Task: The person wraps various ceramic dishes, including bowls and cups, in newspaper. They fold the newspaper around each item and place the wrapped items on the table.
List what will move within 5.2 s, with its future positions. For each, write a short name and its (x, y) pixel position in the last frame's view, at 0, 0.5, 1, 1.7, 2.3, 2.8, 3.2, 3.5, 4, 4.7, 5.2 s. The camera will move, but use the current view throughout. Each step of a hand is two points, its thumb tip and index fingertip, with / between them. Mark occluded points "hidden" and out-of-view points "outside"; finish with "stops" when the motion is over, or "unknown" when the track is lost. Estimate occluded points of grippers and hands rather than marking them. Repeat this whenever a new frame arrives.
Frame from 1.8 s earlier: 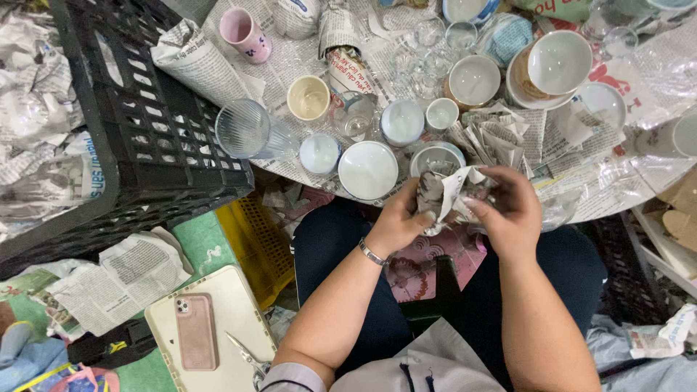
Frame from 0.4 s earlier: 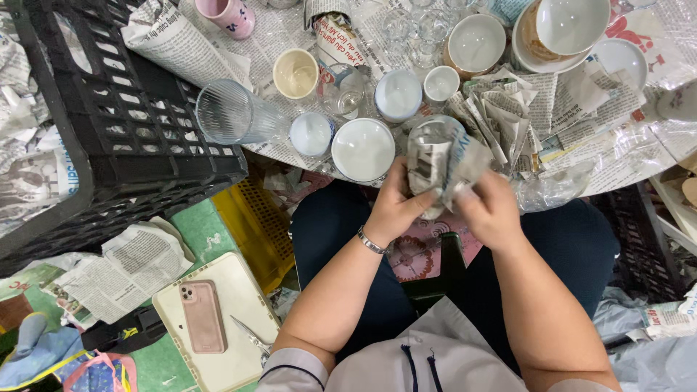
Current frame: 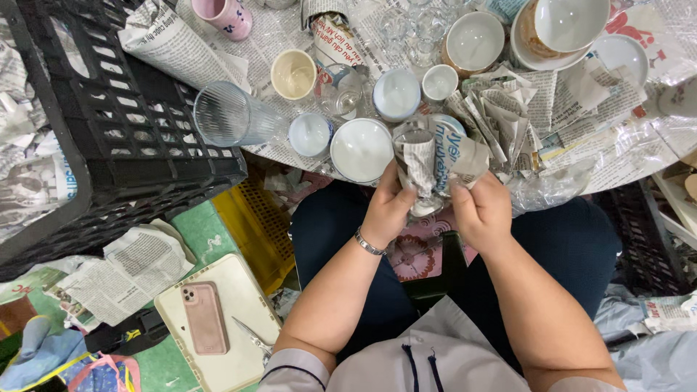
newspaper strip with blue headline: (438, 163) (445, 167) (464, 166) (504, 169) (497, 185) (436, 199) (497, 211) (470, 185) (451, 194) (505, 318) (544, 315)
small clear shot glass: hidden hidden hidden hidden (433, 171) (441, 216) outside outside outside hidden hidden
left hand: (413, 187)/(413, 153) (407, 183)/(417, 149) (413, 181)/(424, 157) (423, 188)/(426, 156) (442, 200)/(436, 176) (412, 188)/(434, 185) (458, 215)/(472, 202) (446, 233)/(453, 214) (472, 205)/(481, 183) (506, 272)/(542, 257) (549, 347)/(585, 349)
right hand: (454, 184)/(448, 173) (471, 188)/(463, 193) (507, 179)/(486, 168) (609, 161)/(584, 134) (519, 221)/(509, 204) (451, 222)/(450, 204) outside outside outside (521, 368)/(506, 316) (523, 360)/(531, 336)

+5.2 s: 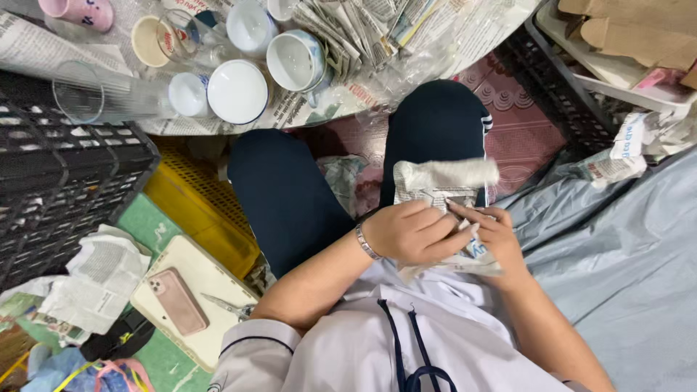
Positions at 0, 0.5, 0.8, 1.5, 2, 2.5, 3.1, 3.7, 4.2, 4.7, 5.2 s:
newspaper strip with blue headline: (449, 207) (451, 224) (453, 233) (455, 237) (455, 228) (447, 217) (453, 213) (443, 203) (444, 201) (446, 199) (458, 219)
left hand: (455, 233)/(476, 220) (465, 235)/(477, 175) (464, 235)/(482, 186) (477, 267)/(488, 216) (476, 264)/(489, 217) (471, 266)/(483, 205) (447, 243)/(463, 216) (420, 225)/(406, 170) (459, 236)/(451, 180) (435, 241)/(444, 186) (412, 247)/(449, 230)
right hand: (449, 257)/(450, 232) (474, 292)/(511, 237) (485, 284)/(466, 276) (548, 335)/(540, 321) (554, 218)/(563, 200) (502, 224)/(516, 197) (476, 221)/(476, 217) (460, 188)/(485, 174) (464, 185)/(482, 154) (488, 220)/(458, 206) (483, 246)/(469, 232)

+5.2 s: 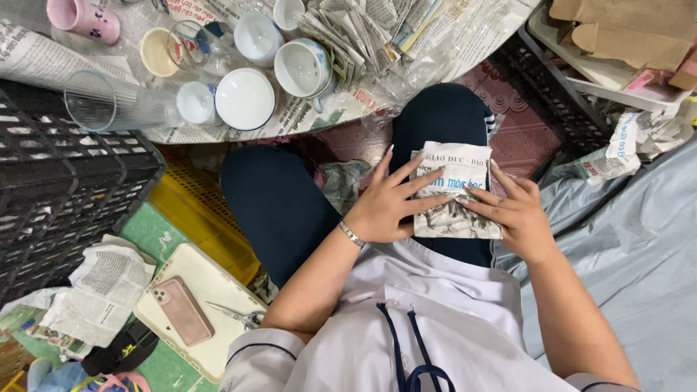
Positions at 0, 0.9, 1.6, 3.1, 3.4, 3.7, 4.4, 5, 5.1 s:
newspaper strip with blue headline: (454, 191) (444, 189) (410, 157) (287, 11) (273, 11) (261, 18) stops
white teacup with blue pattern: (303, 68) (303, 68) (303, 68) (298, 82) (298, 86) (300, 87) (301, 86) (293, 75) (292, 73)
pile of folded newspaper pieces: (351, 38) (351, 38) (351, 38) (355, 3) (348, 3) (344, 5) (343, 7) (332, 5) (333, 6)
left hand: (410, 223)/(446, 202) (425, 187)/(413, 195) (401, 181)/(403, 172) (315, 109)/(298, 101) (315, 111)/(297, 103) (314, 112)/(298, 103) (312, 110)/(298, 107) (304, 106)/(290, 88) (304, 105)/(289, 83)
right hand: (480, 216)/(465, 203) (469, 178)/(490, 174) (445, 196)/(493, 141) (344, 52)/(347, 49) (336, 59)/(339, 55) (338, 66)/(342, 60) (351, 54)/(350, 48) (330, 58)/(336, 52) (327, 58)/(336, 47)

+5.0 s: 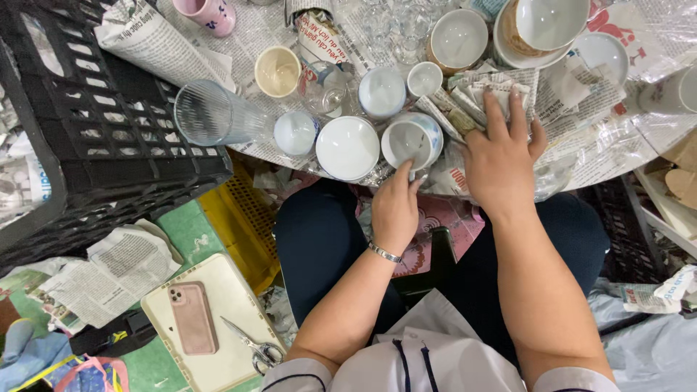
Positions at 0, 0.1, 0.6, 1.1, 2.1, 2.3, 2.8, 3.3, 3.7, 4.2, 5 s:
white teacup with blue pattern: (411, 143) (412, 142) (421, 135) (419, 143) (414, 111) (414, 111) (414, 111) (414, 111) hidden hidden hidden
blue-green ceramic bowl: hidden hidden hidden outside outside (501, 7) (493, 40) (480, 93) (489, 106) (476, 112) (485, 115)
crumpled newspaper wrapper: hidden hidden hidden outside outside outside outside (509, 82) (509, 99) (493, 102) (494, 97)
left hand: (416, 182)/(410, 161) (417, 182)/(413, 157) (416, 180)/(414, 140) (425, 193)/(417, 157) (378, 80)/(373, 59) (371, 79)/(369, 63) (383, 86)/(383, 69) (434, 102)/(438, 69) (484, 125)/(495, 78) (480, 133)/(461, 76) (463, 115)/(451, 66)
right hand: (463, 150)/(472, 146) (461, 149)/(474, 143) (490, 152)/(519, 107) (490, 156)/(524, 117) outside (460, 3)/outside (473, 12)/outside (515, 81)/(523, 17) (544, 118)/(516, 61) (483, 145)/(507, 74) (561, 104)/(537, 85)

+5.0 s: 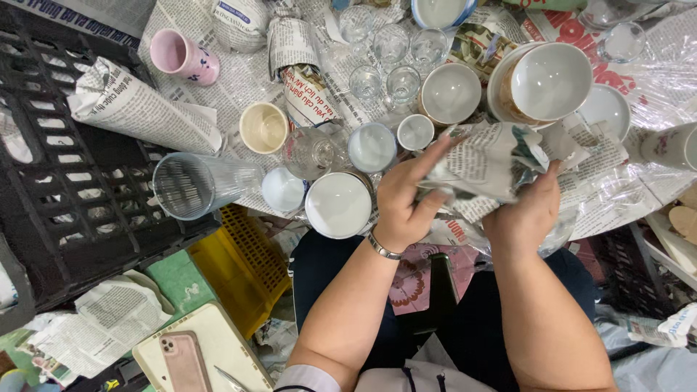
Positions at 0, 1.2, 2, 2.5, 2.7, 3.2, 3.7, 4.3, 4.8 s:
blue-green ceramic bowl: (479, 180) (463, 197) (460, 220) (383, 217) (386, 215) (393, 212) (396, 210) (402, 207) (402, 203)
crumpled newspaper wrapper: (488, 163) (507, 172) (520, 142) (411, 225) (415, 225) (423, 225) (429, 225) (436, 222) (438, 220)
left hand: (455, 190)/(442, 140) (429, 196)/(454, 162) (418, 184)/(460, 135) (352, 165)/(425, 184) (358, 165)/(431, 185) (363, 165)/(438, 174) (365, 165)/(440, 178) (371, 162)/(443, 170) (368, 158)/(443, 165)
right hand: (558, 167)/(533, 143) (566, 177)/(541, 154) (573, 180)/(539, 138) (563, 160)/(562, 139) (558, 138)/(660, 95) (497, 128)/(599, 67) (492, 123)/(578, 64) (496, 115)/(543, 93) (501, 110)/(537, 97)

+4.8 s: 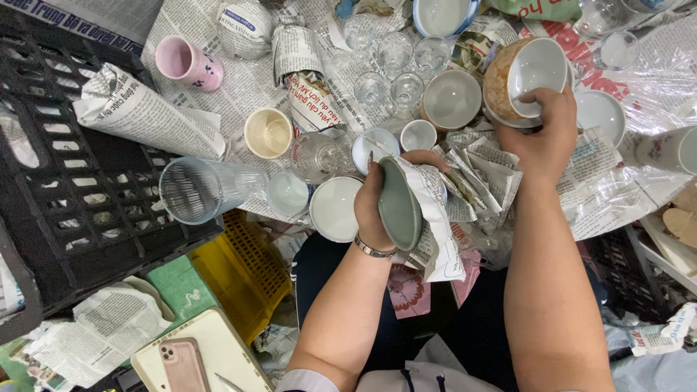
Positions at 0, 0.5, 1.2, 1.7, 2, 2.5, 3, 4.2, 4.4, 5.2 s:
blue-green ceramic bowl: (402, 205) (401, 202) (406, 201) (412, 200) (412, 200) (415, 200) (419, 201) (408, 199) (404, 197) (416, 184)
crumpled newspaper wrapper: (438, 220) (440, 214) (447, 215) (454, 214) (454, 215) (462, 213) (468, 213) (455, 211) (452, 210) (482, 147)
stack of orange and white bowls: (528, 82) (533, 78) (590, 73) (636, 73) (671, 64) (663, 62) (651, 58) (654, 66) (656, 64) (671, 74)
left hand: (369, 160)/(440, 167) (367, 160)/(436, 166) (372, 161)/(443, 164) (378, 159)/(445, 166) (376, 161)/(442, 164) (379, 161)/(445, 162) (381, 161)/(434, 162) (369, 161)/(432, 164) (363, 161)/(424, 168) (363, 174)/(398, 147)
right hand: (494, 115)/(527, 102) (505, 113)/(533, 97) (546, 123)/(593, 95) (594, 122)/(639, 93) (650, 86)/(665, 70) (663, 50)/(664, 43) (618, 81)/(662, 68) (641, 100)/(674, 91) (647, 104)/(682, 106) (505, 158)/(566, 120)

